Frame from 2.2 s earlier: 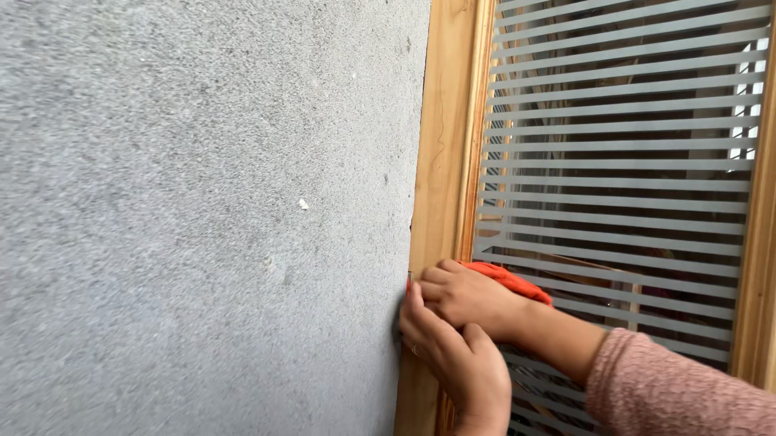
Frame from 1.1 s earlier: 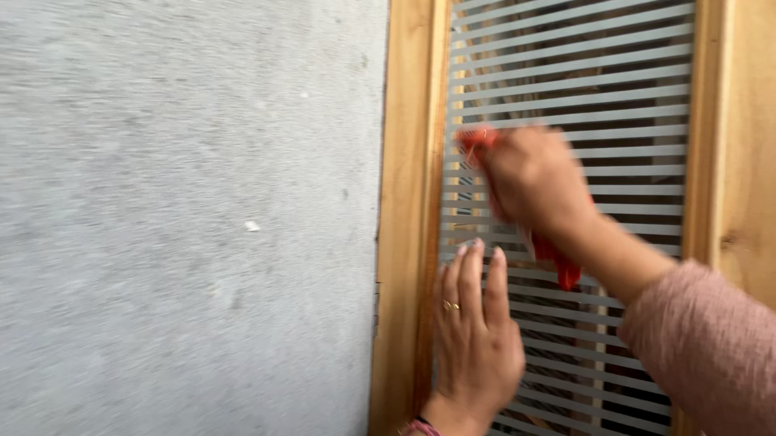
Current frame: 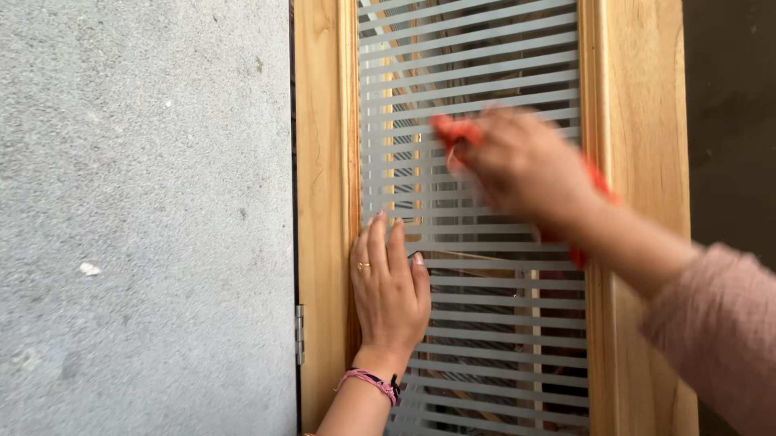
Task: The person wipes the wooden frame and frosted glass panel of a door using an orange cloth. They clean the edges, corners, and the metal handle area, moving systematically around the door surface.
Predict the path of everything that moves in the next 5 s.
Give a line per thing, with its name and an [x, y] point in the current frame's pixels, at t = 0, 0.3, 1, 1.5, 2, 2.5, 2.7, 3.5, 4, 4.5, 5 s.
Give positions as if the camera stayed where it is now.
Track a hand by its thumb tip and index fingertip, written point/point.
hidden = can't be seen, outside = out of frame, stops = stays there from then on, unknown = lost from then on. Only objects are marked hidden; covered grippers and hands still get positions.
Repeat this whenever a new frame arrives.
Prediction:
orange cloth: [509, 176] [508, 272] [514, 193] [542, 165] [513, 301] [569, 168] [584, 265] [630, 127] [569, 238] [513, 267] [525, 155]
left hand: [415, 256]/[398, 222] [410, 272]/[400, 232] [409, 279]/[402, 237] [409, 283]/[403, 242] [405, 283]/[401, 242] [403, 286]/[400, 244] [409, 281]/[401, 241] [478, 240]/[474, 192] [440, 245]/[427, 204] [440, 250]/[427, 209] [429, 258]/[429, 216]
right hand: [450, 167]/[467, 156] [453, 321]/[435, 306] [468, 211]/[455, 170] [501, 165]/[498, 162] [466, 333]/[451, 301] [526, 160]/[541, 137] [495, 281]/[488, 243] [537, 126]/[545, 97] [492, 304]/[469, 256] [462, 291]/[460, 242] [515, 137]/[513, 101]

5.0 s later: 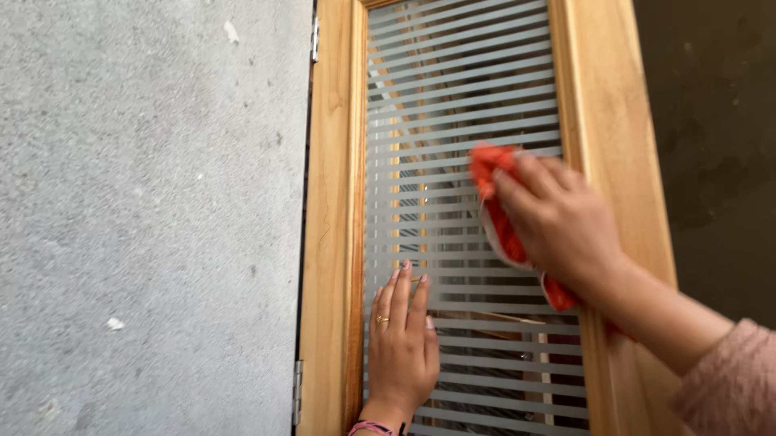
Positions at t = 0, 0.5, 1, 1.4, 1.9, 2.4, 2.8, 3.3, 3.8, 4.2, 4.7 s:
orange cloth: [509, 224] [463, 337] [492, 225] [464, 322] [464, 261] [488, 270] [474, 355] [512, 285] [546, 332] [617, 323] [612, 326]
left hand: [424, 319]/[424, 277] [390, 322]/[362, 283] [383, 326]/[358, 288] [386, 334]/[363, 294] [386, 334]/[355, 294] [374, 351]/[347, 310] [375, 353]/[351, 314] [376, 357]/[349, 318] [464, 352]/[437, 308] [495, 346]/[470, 301] [500, 349]/[482, 306]
right hand: [500, 208]/[496, 177] [444, 387]/[422, 357] [442, 226]/[448, 179] [427, 339]/[393, 318] [416, 263]/[412, 214] [453, 260]/[443, 243] [432, 387]/[413, 345] [481, 279]/[484, 245] [523, 346]/[508, 320] [569, 354]/[571, 322] [560, 342]/[583, 342]

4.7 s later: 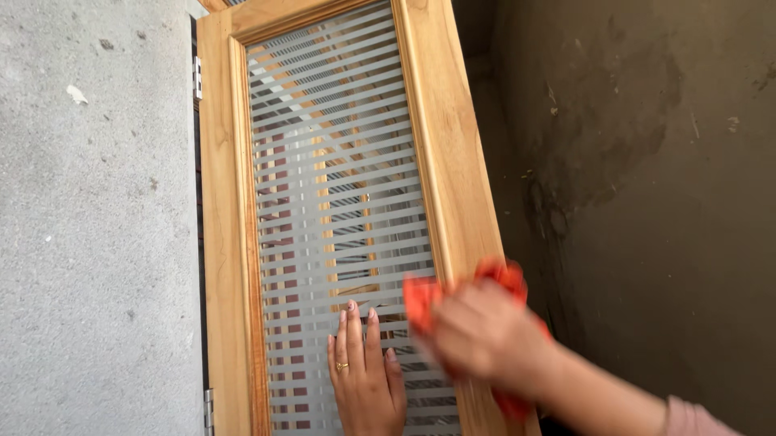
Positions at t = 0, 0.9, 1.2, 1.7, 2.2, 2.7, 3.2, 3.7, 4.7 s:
orange cloth: [473, 315] [461, 308] [466, 315] [472, 352] [461, 333] [417, 304] [385, 266] [401, 238] [383, 256]
wooden door with striped frosted glass: [354, 305] [353, 306] [357, 300] [357, 296] [354, 299] [350, 304] [366, 299] [368, 297] [364, 303]
left hand: [387, 351]/[369, 313] [390, 360]/[371, 320] [394, 362]/[378, 319] [391, 360]/[378, 319] [388, 390]/[358, 349] [470, 328]/[409, 298] [396, 279]/[353, 245] [417, 260]/[398, 220] [391, 283]/[369, 242]
right hand: [431, 336]/[449, 333] [438, 340]/[437, 332] [427, 353]/[433, 337] [446, 394]/[447, 381] [410, 350]/[415, 341] [423, 335]/[424, 315] [441, 251]/[427, 218] [445, 246]/[431, 214] [432, 255]/[410, 211]

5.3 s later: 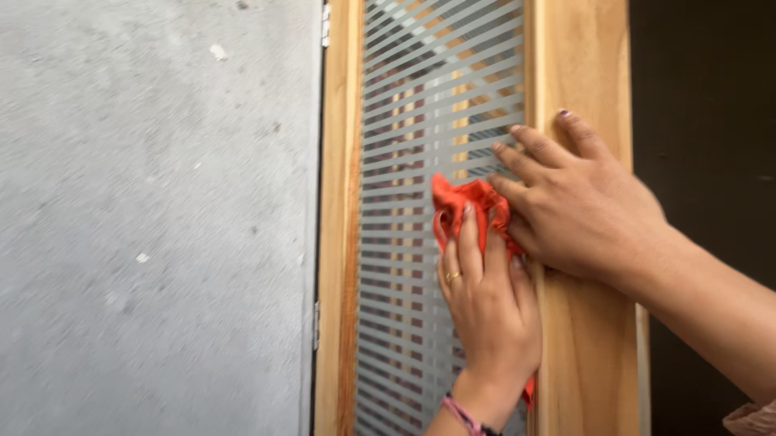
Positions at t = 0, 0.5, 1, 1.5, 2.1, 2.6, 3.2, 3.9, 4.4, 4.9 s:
orange cloth: [475, 216] [380, 251] [494, 212] [378, 260] [445, 240] [448, 280] [377, 310] [501, 293] [377, 334] [507, 323]
wooden door with striped frosted glass: [434, 254] [444, 258] [451, 260] [449, 265] [454, 267] [454, 263] [445, 267] [447, 268] [453, 265] [455, 264]
left hand: [516, 258]/[492, 220] [393, 263]/[382, 246] [532, 247]/[506, 202] [394, 274]/[392, 266] [465, 274]/[453, 243] [479, 296]/[455, 267] [395, 323]/[386, 294] [519, 340]/[508, 291] [395, 350]/[385, 338] [520, 378]/[514, 332]
right hand: [503, 218]/[494, 167] [506, 209]/[522, 184] [515, 211]/[524, 181] [513, 215]/[525, 185] [517, 213]/[529, 184] [517, 213]/[529, 186] [510, 220]/[522, 190] [511, 220]/[527, 194] [512, 223]/[529, 199] [519, 215]/[536, 187]

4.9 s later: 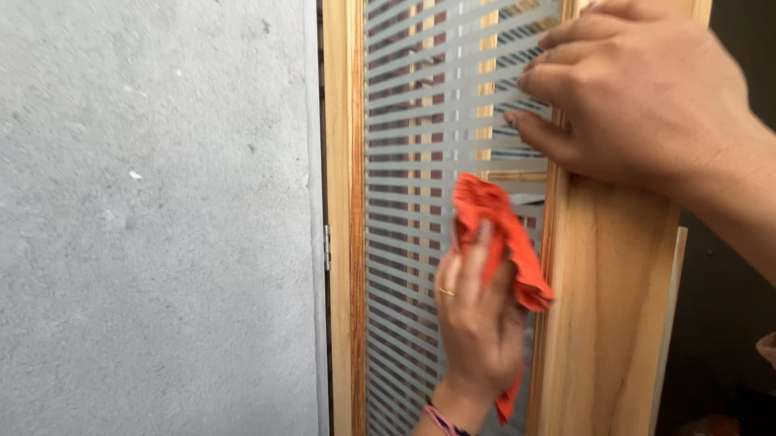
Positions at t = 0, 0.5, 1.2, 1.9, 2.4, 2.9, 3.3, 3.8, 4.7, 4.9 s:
orange cloth: [502, 242] [399, 275] [409, 290] [496, 342] [458, 329] [466, 336] [442, 345] [443, 352] [445, 384] [393, 392]
wooden door with striped frosted glass: [446, 179] [459, 189] [459, 183] [462, 194] [461, 187] [457, 194] [454, 192] [448, 199] [445, 216] [447, 214]
left hand: [511, 296]/[509, 251] [426, 294]/[419, 272] [432, 313]/[417, 283] [526, 376]/[508, 330] [489, 358]/[472, 324] [488, 364]/[476, 326] [478, 368]/[461, 338] [457, 369]/[432, 334] [460, 400]/[442, 368] [412, 407]/[390, 374]
right hand: [519, 119]/[543, 85] [514, 213]/[507, 153] [464, 271]/[481, 203] [470, 290]/[490, 250] [529, 417]/[515, 350] [536, 406]/[526, 351] [536, 406]/[526, 351] [528, 425]/[523, 382] stops

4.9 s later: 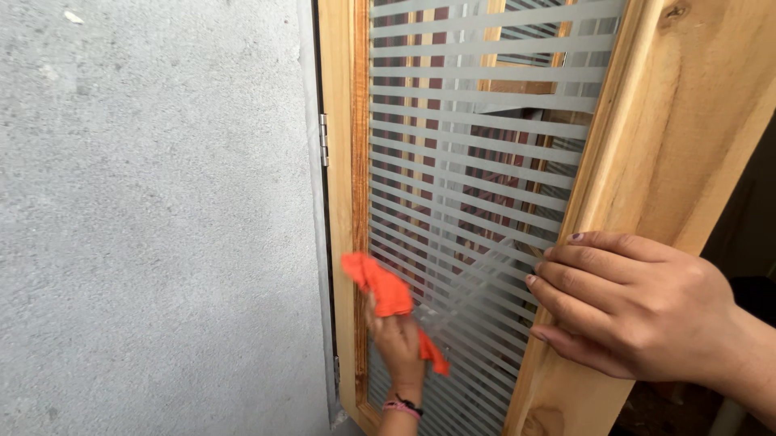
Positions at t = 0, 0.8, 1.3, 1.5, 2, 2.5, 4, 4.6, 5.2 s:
orange cloth: [386, 293] [432, 317] [498, 336] [524, 340] [418, 371] [499, 386] [443, 294] [517, 314] [405, 329]
wooden door with striped frosted glass: [470, 82] [462, 81] [459, 93] [468, 97] [470, 99] [471, 88] [463, 90] [474, 91] [463, 97]
left hand: [405, 307]/[383, 276] [447, 324]/[421, 286] [484, 350]/[478, 304] [543, 366]/[528, 332] [440, 373]/[408, 341] [512, 413]/[499, 380] [449, 316]/[440, 286] [537, 349]/[527, 305] [424, 331]/[388, 299]
right hand: [539, 322]/[540, 281] [540, 325]/[537, 289] [535, 324]/[534, 288] [539, 337]/[537, 296] [540, 338]/[540, 304] [545, 347]/[543, 313] [533, 348]/[533, 315] [534, 342]/[532, 306] [529, 341]/[533, 313]

